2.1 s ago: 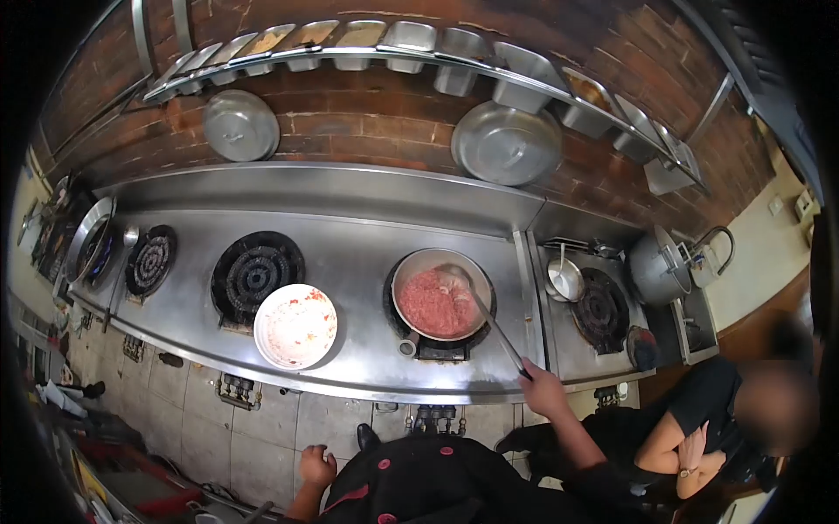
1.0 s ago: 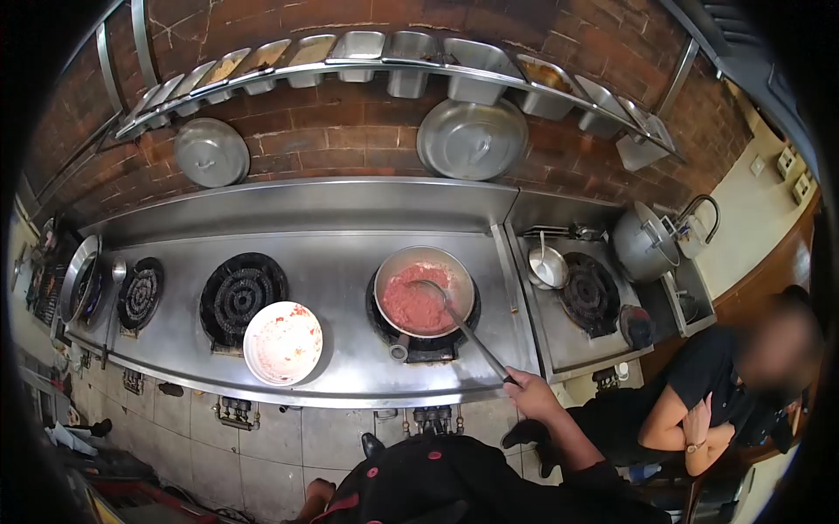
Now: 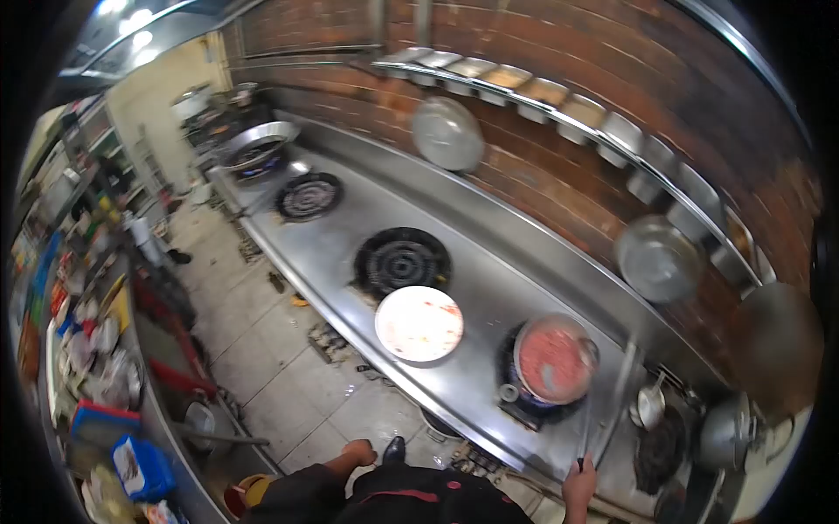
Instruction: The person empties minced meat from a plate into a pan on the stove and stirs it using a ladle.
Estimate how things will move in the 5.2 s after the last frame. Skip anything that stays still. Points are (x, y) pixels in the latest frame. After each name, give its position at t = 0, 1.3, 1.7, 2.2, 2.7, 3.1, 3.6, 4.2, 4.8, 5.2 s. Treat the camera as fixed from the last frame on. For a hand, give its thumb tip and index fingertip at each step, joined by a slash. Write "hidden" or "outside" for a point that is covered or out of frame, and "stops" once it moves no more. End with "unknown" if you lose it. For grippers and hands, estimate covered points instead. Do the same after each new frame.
long metal ladle: (587, 400) (570, 409) (566, 382) (584, 425) (572, 414) (569, 407) (578, 425) (574, 417) (593, 435) (585, 409)
left hand: (373, 453)/(365, 450) (468, 425)/(469, 408) (509, 406)/(512, 388) (518, 404)/(521, 389) (507, 415)/(507, 396) (407, 453)/(407, 440) (404, 456)/(399, 444) (514, 423)/(507, 400) (507, 415)/(506, 398) (506, 412)/(504, 393)
right hand: (575, 466)/(588, 453) (553, 460)/(564, 453) (564, 443)/(574, 430) (614, 478)/(621, 463) (576, 478)/(580, 470) (604, 477)/(610, 458) (602, 490)/(611, 473) (585, 472)/(585, 467) (630, 491)/(636, 473) (570, 468)/(582, 455)

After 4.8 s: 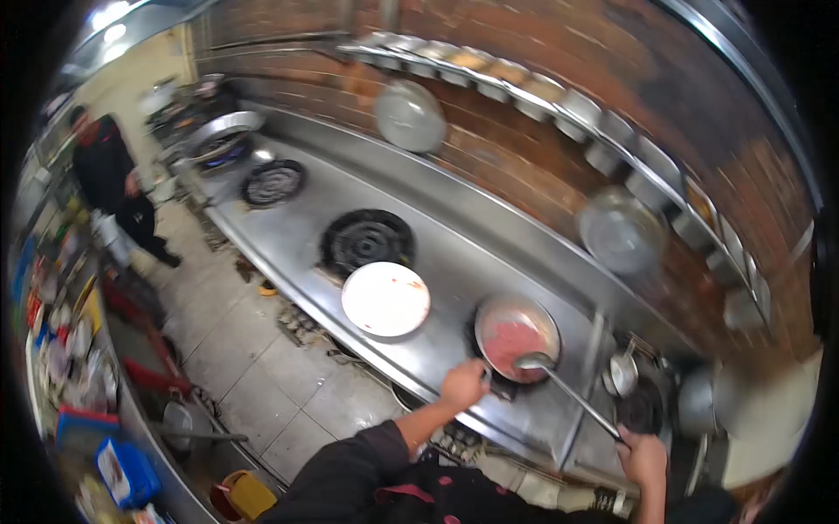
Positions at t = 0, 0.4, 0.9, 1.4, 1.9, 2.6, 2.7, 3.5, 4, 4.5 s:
long metal ladle: (574, 397) (562, 376) (532, 359) (553, 382) (553, 382) (542, 397) (539, 397) (539, 382) (546, 367) (559, 387)
left hand: (485, 384)/(482, 367) (484, 381)/(480, 362) (482, 379)/(479, 358) (483, 380)/(481, 361) (460, 412)/(453, 405) (427, 451)/(413, 450) (398, 455)/(385, 455) (334, 453)/(326, 453) (320, 454)/(315, 455) (340, 446)/(333, 444)
right hand: (620, 450)/(622, 432) (554, 435)/(564, 422) (549, 418)/(556, 405) (578, 440)/(584, 427) (571, 451)/(576, 442) (535, 455)/(538, 456) (530, 454)/(533, 456) (539, 443)/(537, 444) (541, 429)/(545, 428) (591, 449)/(598, 446)

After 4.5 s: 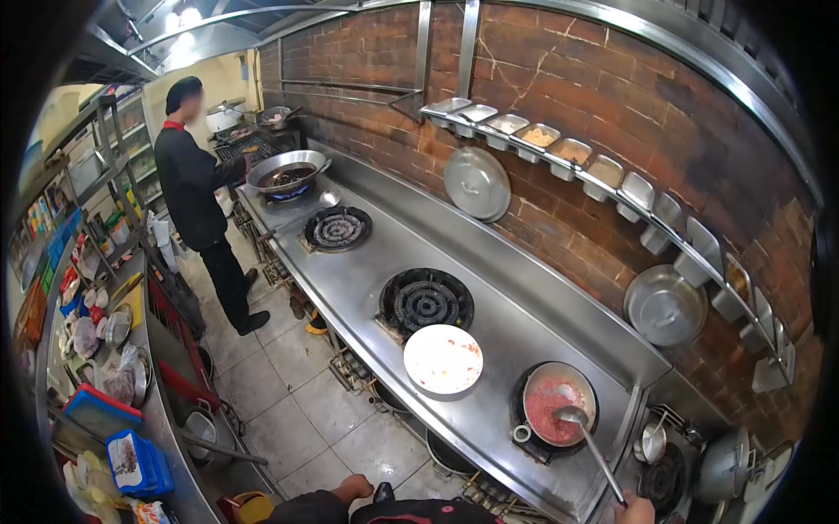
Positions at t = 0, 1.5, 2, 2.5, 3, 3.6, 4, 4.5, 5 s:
long metal ladle: (595, 452) (596, 448) (598, 437) (578, 444) (562, 440) (597, 452) (592, 440) (591, 437) (572, 427)
left hand: (371, 488)/(363, 486) (372, 497)/(363, 495) (370, 496)/(362, 491) (354, 504)/(344, 504) (340, 485)/(333, 484) (340, 502)/(332, 500) (369, 486)/(360, 484) (364, 511)/(352, 510) (365, 490)/(355, 486)
right hand: (617, 508)/(623, 506) (627, 495)/(626, 482) (586, 488)/(598, 478) (564, 491)/(572, 482) (564, 492)/(565, 488) (619, 508)/(622, 490) (586, 489)/(595, 481) (582, 475)/(593, 464) (581, 479)/(587, 463)

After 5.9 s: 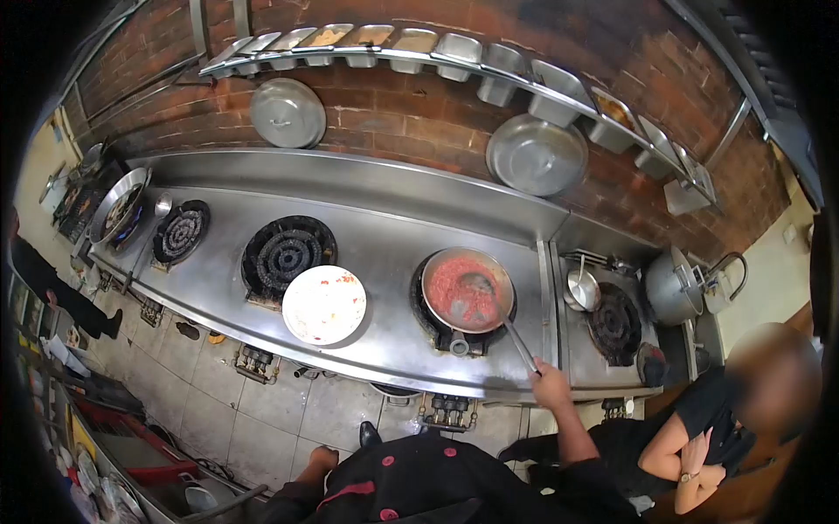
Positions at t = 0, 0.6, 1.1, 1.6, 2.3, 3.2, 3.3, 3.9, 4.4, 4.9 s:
long metal ladle: (506, 322) (503, 309) (488, 320) (513, 326) (500, 327) (502, 326) (527, 331) (500, 328) (502, 320) (517, 321)
right hand: (531, 377)/(535, 362) (519, 365)/(524, 353) (531, 368)/(529, 351) (549, 380)/(551, 363) (518, 376)/(522, 364) (553, 369)/(545, 351) (584, 376)/(577, 358) (517, 376)/(523, 360) (550, 362)/(548, 345) (532, 372)/(537, 357)

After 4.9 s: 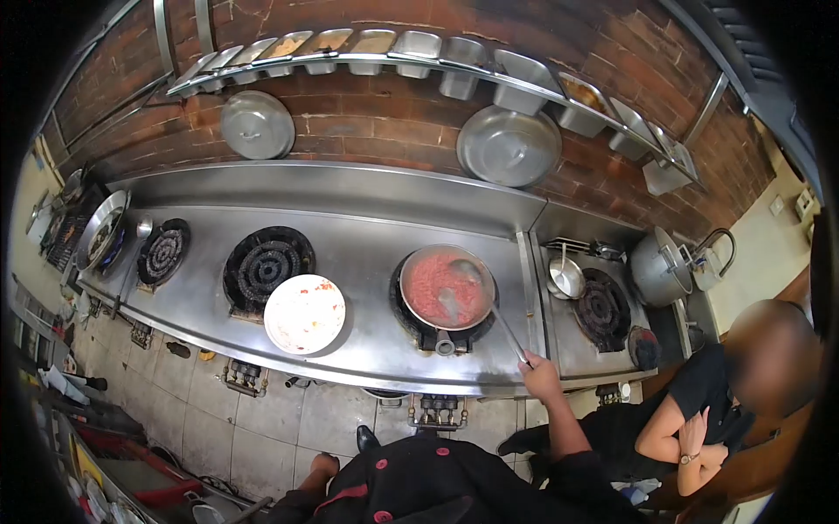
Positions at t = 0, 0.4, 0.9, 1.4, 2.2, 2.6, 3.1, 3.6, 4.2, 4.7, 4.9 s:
long metal ladle: (498, 316) (492, 317) (484, 301) (523, 334) (493, 297) (475, 294) (501, 332) (477, 329) (487, 291) (520, 336) (496, 309)
left hand: (337, 465)/(332, 464) (341, 475)/(335, 471) (341, 472)/(336, 468) (357, 430)/(353, 433) (453, 359)/(445, 337) (365, 409)/(358, 400) (328, 466)/(321, 467) (337, 451)/(335, 445) (351, 460)/(345, 455) (353, 456)/(345, 452) (351, 448)/(345, 445)
right hand: (518, 366)/(522, 350) (519, 372)/(517, 365) (508, 350)/(513, 333) (579, 368)/(577, 352) (509, 347)/(516, 336) (495, 347)/(500, 335) (552, 377)/(552, 358) (505, 378)/(503, 375) (500, 346)/(499, 333) (559, 366)/(557, 350) (522, 363)/(527, 348)

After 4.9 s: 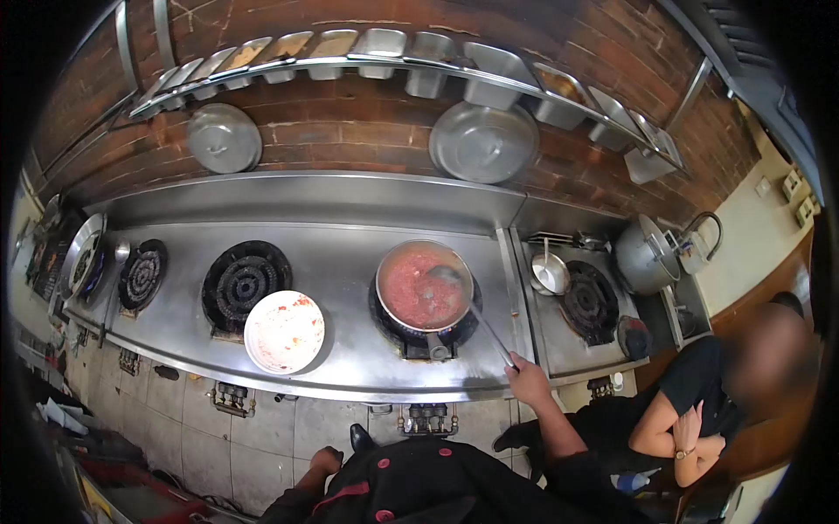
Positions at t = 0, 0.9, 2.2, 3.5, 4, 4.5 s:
long metal ladle: (478, 316) (487, 313) (495, 346) hidden hidden (464, 303)
left hand: (345, 460)/(338, 457) (431, 375)/(422, 356) (337, 436)/(326, 425) unknown
right hand: (509, 369)/(513, 353) (557, 350)/(548, 335) (552, 378)/(548, 359) unknown

